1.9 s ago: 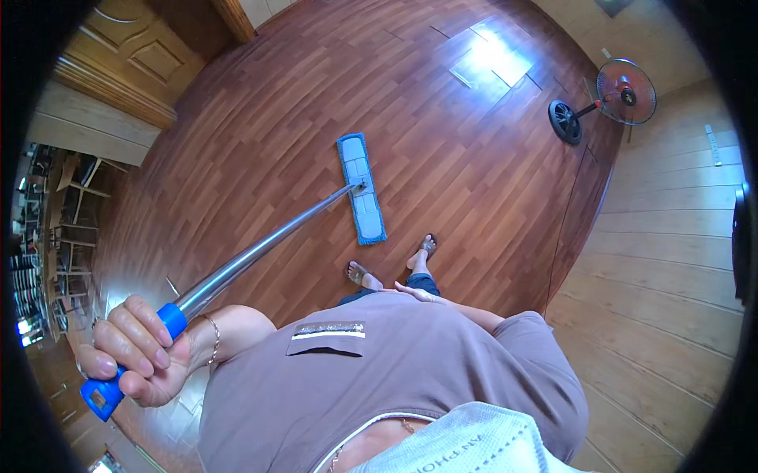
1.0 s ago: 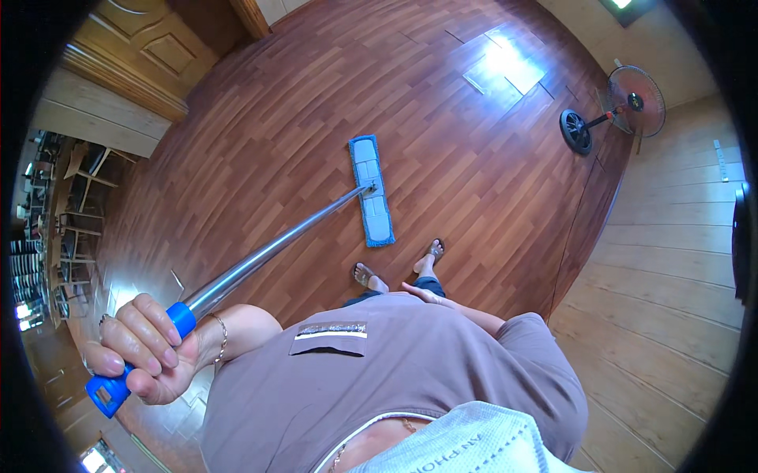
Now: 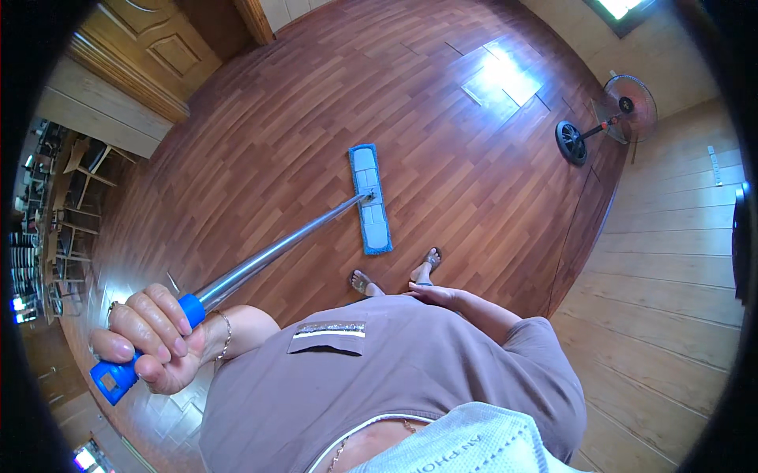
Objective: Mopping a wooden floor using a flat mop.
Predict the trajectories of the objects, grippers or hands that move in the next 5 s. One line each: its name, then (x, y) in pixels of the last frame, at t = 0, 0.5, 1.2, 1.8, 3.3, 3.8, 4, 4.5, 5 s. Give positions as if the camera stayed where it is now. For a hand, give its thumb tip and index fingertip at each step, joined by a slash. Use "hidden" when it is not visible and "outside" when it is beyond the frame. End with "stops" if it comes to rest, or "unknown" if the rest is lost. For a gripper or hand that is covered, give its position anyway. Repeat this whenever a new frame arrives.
flat mop with blue head and steel pole: (313, 226) (293, 227) (296, 225) (334, 191) (588, 224) (604, 236) (593, 218) (560, 190) (556, 222)
left hand: (145, 382)/(130, 354) (149, 381)/(132, 356) (156, 380)/(138, 355) (162, 410)/(138, 385) (658, 209)/(652, 192) (660, 252)/(660, 240) (654, 258)/(654, 246) (663, 262)/(669, 254) (703, 317)/(708, 298)
right hand: (404, 287)/(393, 302) (398, 281)/(387, 296) (399, 276)/(388, 288) (415, 268)/(409, 281) (541, 237)/(546, 241) (569, 239)/(572, 235) (557, 214)/(558, 208) (498, 192)/(493, 187) (466, 239)/(461, 236)

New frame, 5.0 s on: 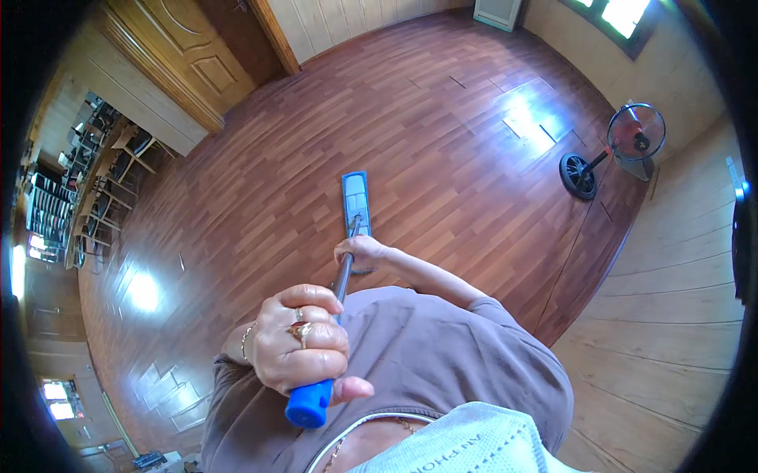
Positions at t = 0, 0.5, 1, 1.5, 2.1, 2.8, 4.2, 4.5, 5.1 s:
flat mop with blue head and steel pole: (347, 263) (377, 250) (373, 244) (443, 292) (417, 240) (462, 263) (229, 337) (220, 352) (237, 330)
left hand: (366, 392)/(335, 367) (319, 372)/(295, 352) (330, 350)/(300, 334) (445, 327)/(471, 228) (279, 462)/(212, 453) (425, 318)/(469, 257) (271, 330)/(267, 331) (249, 348)/(243, 346) (272, 319)/(267, 324)
right hand: (344, 265)/(341, 262) (384, 250)/(382, 245) (375, 245)/(370, 236) (464, 400)/(454, 194) (606, 370)/(607, 328) (584, 402)/(595, 364) (222, 371)/(220, 359) (206, 360)/(197, 353) (229, 345)/(224, 328)

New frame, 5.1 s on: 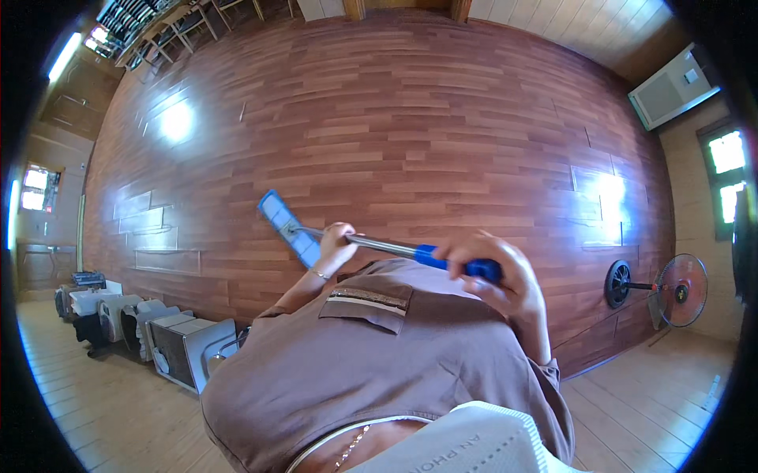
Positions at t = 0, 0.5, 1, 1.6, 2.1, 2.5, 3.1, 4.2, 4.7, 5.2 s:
flat mop with blue head and steel pole: (353, 238) (497, 236) (513, 231) (384, 190) (275, 233) (259, 268) (345, 190) (461, 104) (342, 105) (269, 177)
left hand: (361, 237)/(350, 238) (508, 272)/(507, 262) (530, 273)/(531, 268) (427, 206)/(423, 204) (321, 228)/(315, 231) (300, 257)/(293, 263) (394, 196)/(382, 201) (495, 142)/(495, 144) (376, 128)/(375, 127) (306, 182)/(305, 181)
right hand: (460, 289)/(453, 262) (624, 427)/(633, 383) (619, 403)/(613, 392) (511, 309)/(509, 296) (373, 282)/(366, 277) (338, 288)/(336, 287) (533, 240)/(504, 207) (561, 161)/(555, 166) (424, 136)/(422, 132) (355, 157)/(352, 156)

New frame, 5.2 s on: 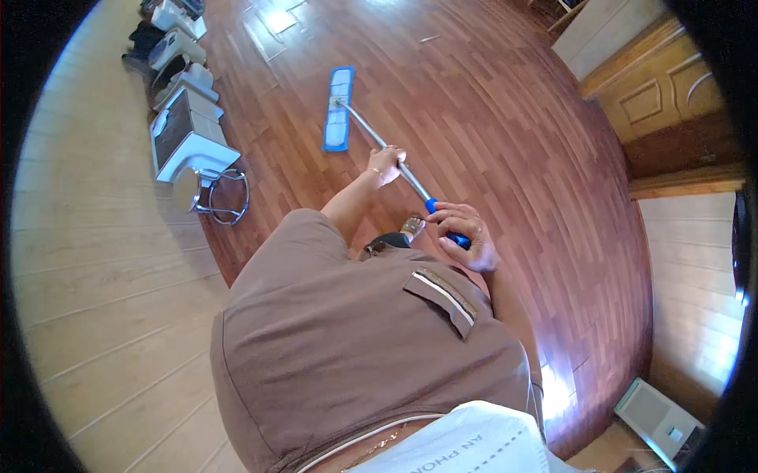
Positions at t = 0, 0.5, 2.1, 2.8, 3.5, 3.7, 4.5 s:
flat mop with blue head and steel pole: (379, 141) (333, 170) (476, 296) (537, 356) (557, 377) (552, 379) (589, 390)
left hand: (400, 167)/(400, 166) (366, 180)/(357, 182) (368, 403)/(484, 390) (453, 414)/(469, 394) (573, 393)/(577, 391) (575, 386)/(577, 387) (603, 406)/(606, 397)
right hand: (443, 244)/(443, 238) (427, 245)/(423, 242) (462, 317)/(477, 294) (471, 321)/(483, 309) (535, 362)/(537, 363) (527, 364)/(528, 365) (567, 374)/(569, 378)

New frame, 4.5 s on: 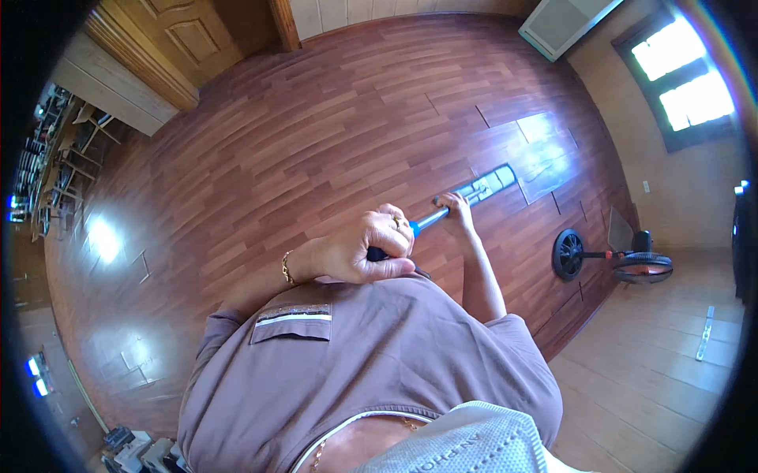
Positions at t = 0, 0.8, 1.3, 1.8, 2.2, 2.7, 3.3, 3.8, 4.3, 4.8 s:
flat mop with blue head and steel pole: (438, 215) (262, 258) (204, 325) (230, 249) (296, 196) (381, 149) (420, 167) (400, 189) (308, 179) (262, 229)
left hand: (407, 277)/(388, 271) (213, 406)/(215, 403) outside (252, 417)/(234, 411) (286, 277)/(276, 282) (375, 204)/(368, 201) (396, 218)/(390, 214) (366, 242)/(353, 242) (342, 351)/(299, 328) (393, 315)/(372, 224)
right hand: (435, 211)/(441, 208) (293, 255)/(288, 251) (250, 354)/(247, 351) (254, 282)/(255, 278) (305, 196)/(307, 190) (382, 155)/(384, 152) (416, 172)/(419, 169) (401, 192)/(405, 189) (335, 200)/(341, 200) (337, 195)/(321, 180)

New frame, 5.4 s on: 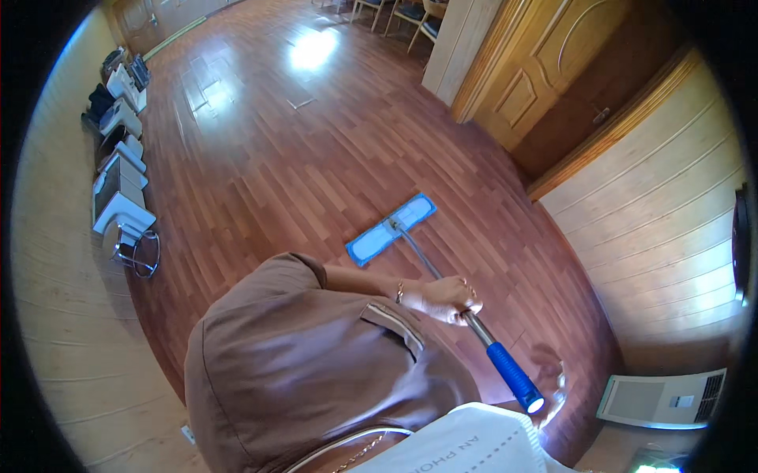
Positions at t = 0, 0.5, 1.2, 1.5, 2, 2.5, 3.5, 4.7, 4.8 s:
flat mop with blue head and steel pole: (434, 272) (429, 264) (325, 184) (276, 181) (242, 188) (299, 177) (450, 178) (323, 104) (303, 111)
left hand: (464, 319)/(464, 312) (451, 307)/(448, 300) (364, 214)/(355, 213) (320, 203)/(310, 207) (283, 210)/(276, 213) (348, 213)/(340, 215) (465, 230)/(466, 228) (345, 135)/(339, 135) (331, 139)/(327, 140)
right hand: (541, 409)/(546, 366) (522, 411)/(516, 396) (366, 247)/(372, 242) (321, 238)/(321, 230) (289, 235)/(287, 229) (372, 238)/(376, 224) (518, 252)/(515, 259) (375, 110)/(373, 109) (367, 112)/(366, 112)

